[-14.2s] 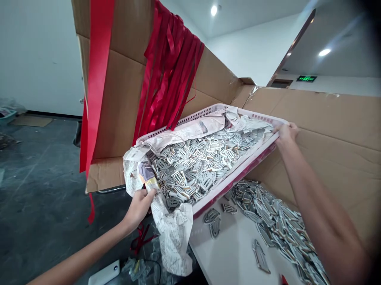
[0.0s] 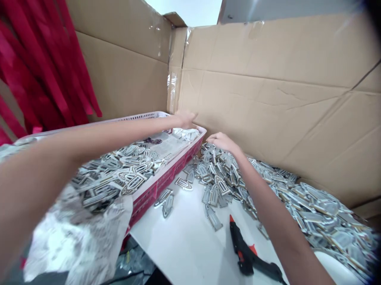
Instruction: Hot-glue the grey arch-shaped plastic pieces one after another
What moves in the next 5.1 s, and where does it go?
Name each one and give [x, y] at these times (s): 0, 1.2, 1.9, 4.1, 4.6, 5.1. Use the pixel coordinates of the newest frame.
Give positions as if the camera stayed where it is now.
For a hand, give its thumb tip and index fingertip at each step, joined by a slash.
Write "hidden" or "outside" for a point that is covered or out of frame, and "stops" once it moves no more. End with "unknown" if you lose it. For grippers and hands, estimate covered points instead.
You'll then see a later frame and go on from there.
pink newspaper-lined basket of plastic pieces: [128, 166] [119, 166] [132, 163] [132, 156] stops
left hand: [199, 131]/[195, 119] [12, 214]/[41, 181] [72, 202]/[101, 175] unknown
right hand: [207, 142]/[205, 146] [139, 179]/[134, 170] [155, 153]/[152, 149] unknown

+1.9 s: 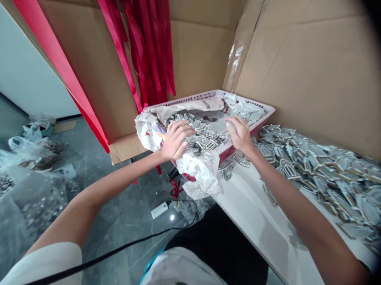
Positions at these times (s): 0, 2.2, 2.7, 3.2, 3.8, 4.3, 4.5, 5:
left hand: [187, 144]/[196, 133] [91, 208]/[114, 176] unknown

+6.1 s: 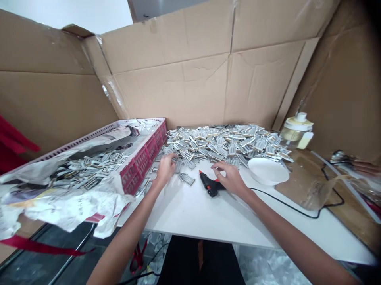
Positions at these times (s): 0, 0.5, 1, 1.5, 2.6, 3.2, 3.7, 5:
pink newspaper-lined basket of plastic pieces: [196, 146] [174, 123] [94, 167] stops
grey arch-shaped plastic piece: hidden hidden [185, 156] [183, 155] [180, 157] [179, 158] [185, 139] hidden
left hand: [172, 163]/[179, 157] [177, 173]/[177, 163] [180, 173]/[183, 165] [180, 176]/[183, 168] [176, 174]/[180, 169] [173, 174]/[179, 171] [172, 173]/[177, 169] [151, 172]/[155, 163]
right hand: [216, 170]/[211, 169] [191, 162]/[192, 156] [187, 163]/[190, 160] [186, 164]/[188, 159] [186, 160]/[177, 160] [176, 159]/[177, 156] [186, 140]/[187, 134] [173, 168]/[177, 164]

